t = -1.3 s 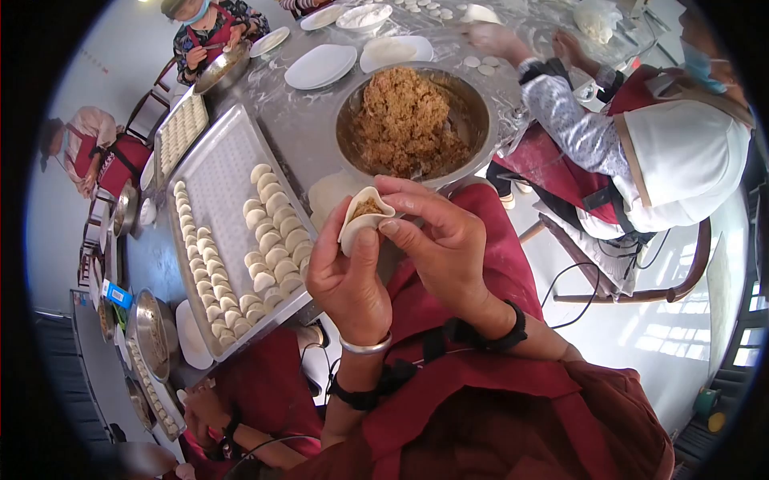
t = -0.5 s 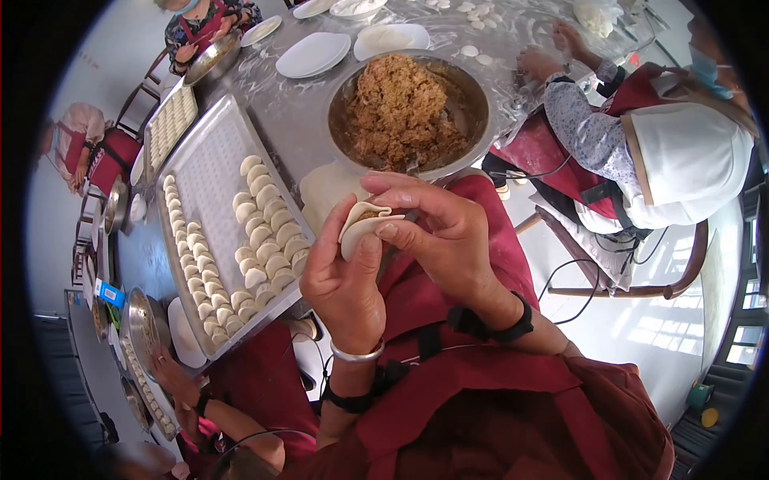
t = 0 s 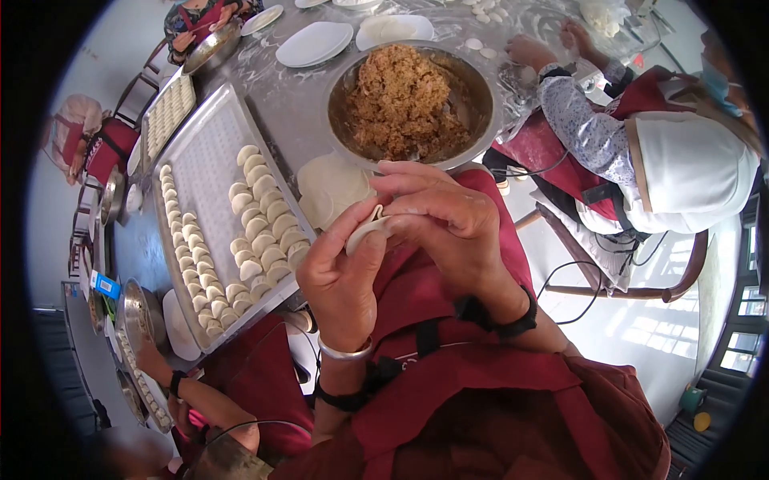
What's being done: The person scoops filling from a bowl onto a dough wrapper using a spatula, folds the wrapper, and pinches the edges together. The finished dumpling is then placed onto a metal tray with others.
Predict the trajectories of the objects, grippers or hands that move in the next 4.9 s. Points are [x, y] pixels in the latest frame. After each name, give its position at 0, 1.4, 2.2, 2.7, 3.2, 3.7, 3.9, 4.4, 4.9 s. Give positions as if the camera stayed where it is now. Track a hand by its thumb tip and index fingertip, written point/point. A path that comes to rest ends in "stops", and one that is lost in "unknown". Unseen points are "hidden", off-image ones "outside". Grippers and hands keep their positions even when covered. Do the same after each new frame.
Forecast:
crescent dumpling: [367, 229] [375, 225] [385, 232] [384, 243] [387, 237] [401, 239] [407, 247] [388, 244] [383, 235]
left hand: [374, 234]/[363, 200] [386, 236]/[369, 194] [397, 240]/[383, 192] [399, 243]/[389, 194] [394, 245]/[381, 194] [403, 248]/[391, 199] [407, 254]/[393, 201] [399, 253]/[387, 208] [382, 243]/[384, 199]
right hand: [391, 228]/[389, 206] [396, 230]/[397, 204] [398, 237]/[394, 216] [392, 248]/[391, 228] [391, 239]/[392, 224] [390, 247]/[383, 218] [388, 258]/[384, 235] [384, 254]/[376, 229] [382, 245]/[370, 208]

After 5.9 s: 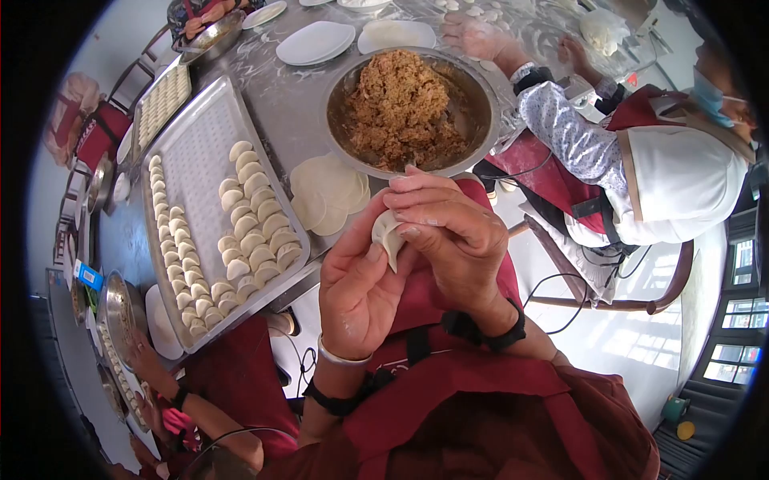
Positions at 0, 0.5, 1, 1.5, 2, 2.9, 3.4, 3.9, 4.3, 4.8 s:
crescent dumpling: [387, 235] [386, 238] [389, 256] [378, 235] [384, 242] [390, 245] [371, 239] [357, 239] [238, 241] [214, 268]
left hand: [376, 246]/[382, 193] [352, 241]/[383, 196] [343, 237]/[394, 210] [372, 255]/[388, 206] [389, 254]/[393, 217] [390, 257]/[391, 225] [340, 237]/[374, 208] [325, 230]/[351, 208] [241, 247]/[243, 223] [212, 274]/[214, 258]
right hand: [396, 233]/[399, 215] [397, 236]/[395, 215] [396, 253]/[389, 238] [387, 243]/[386, 227] [382, 251]/[380, 233] [380, 264]/[372, 232] [372, 249]/[363, 218] [354, 252]/[349, 214] [376, 245]/[366, 216] [393, 249]/[382, 233]

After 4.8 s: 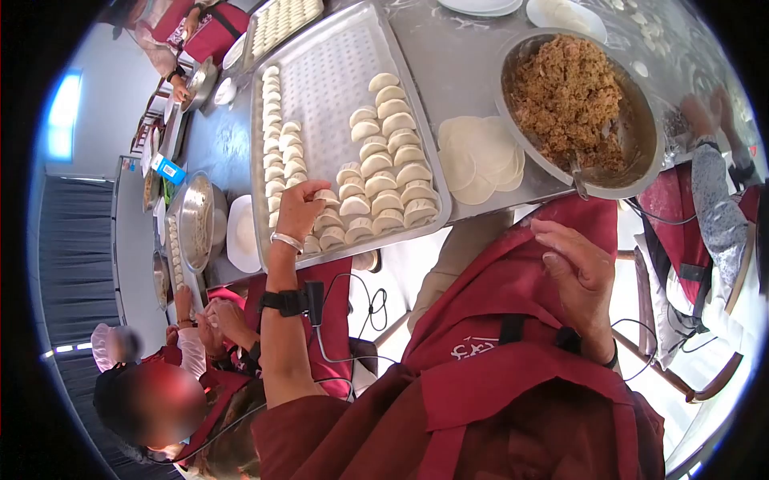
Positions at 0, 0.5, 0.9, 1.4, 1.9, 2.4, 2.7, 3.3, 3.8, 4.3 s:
crescent dumpling: [324, 198] [329, 201] [351, 177] stops
round dough wrapper: hidden hidden hidden hidden hidden [526, 217] [548, 248] [527, 221] [524, 188] [525, 182]
flat metal spatula: [578, 179] [578, 179] [578, 179] [578, 179] [578, 179] [578, 179] [578, 179] [611, 154] [596, 148] [599, 142]
left hand: [320, 204]/[327, 187] [318, 205]/[327, 189] [346, 194]/[347, 167] [461, 168]/[470, 147] [460, 168]/[463, 158] [513, 207]/[515, 198] [538, 234]/[543, 218] [517, 219]/[528, 198] [507, 183]/[517, 165] [507, 178]/[517, 161]
right hand: [544, 258]/[542, 239] [545, 262]/[541, 246] [552, 268]/[552, 253] [574, 285]/[580, 272] [589, 285]/[592, 272] [623, 272]/[624, 260] [612, 231]/[634, 198] [620, 153]/[619, 143] [605, 143]/[603, 138] [618, 138]/[614, 135]

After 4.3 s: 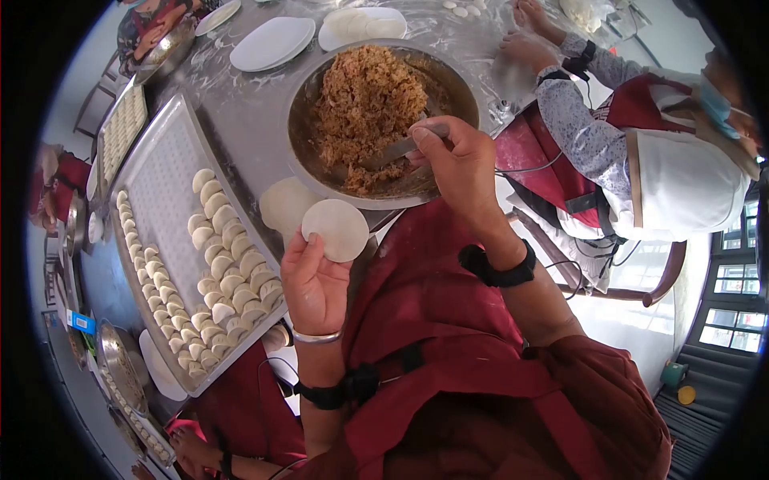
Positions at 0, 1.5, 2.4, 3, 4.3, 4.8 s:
round dough wrapper: [335, 230] hidden [328, 192] [346, 205] [333, 231] [328, 237]
flat metal spatula: [405, 145] [385, 174] [393, 154] [412, 193] [426, 213] [382, 264]
right hand: [415, 134]/[413, 132] [391, 176]/[384, 166] [433, 207]/[426, 185] [470, 196]/[452, 189] [481, 227]/[468, 212] [426, 301]/[420, 294]

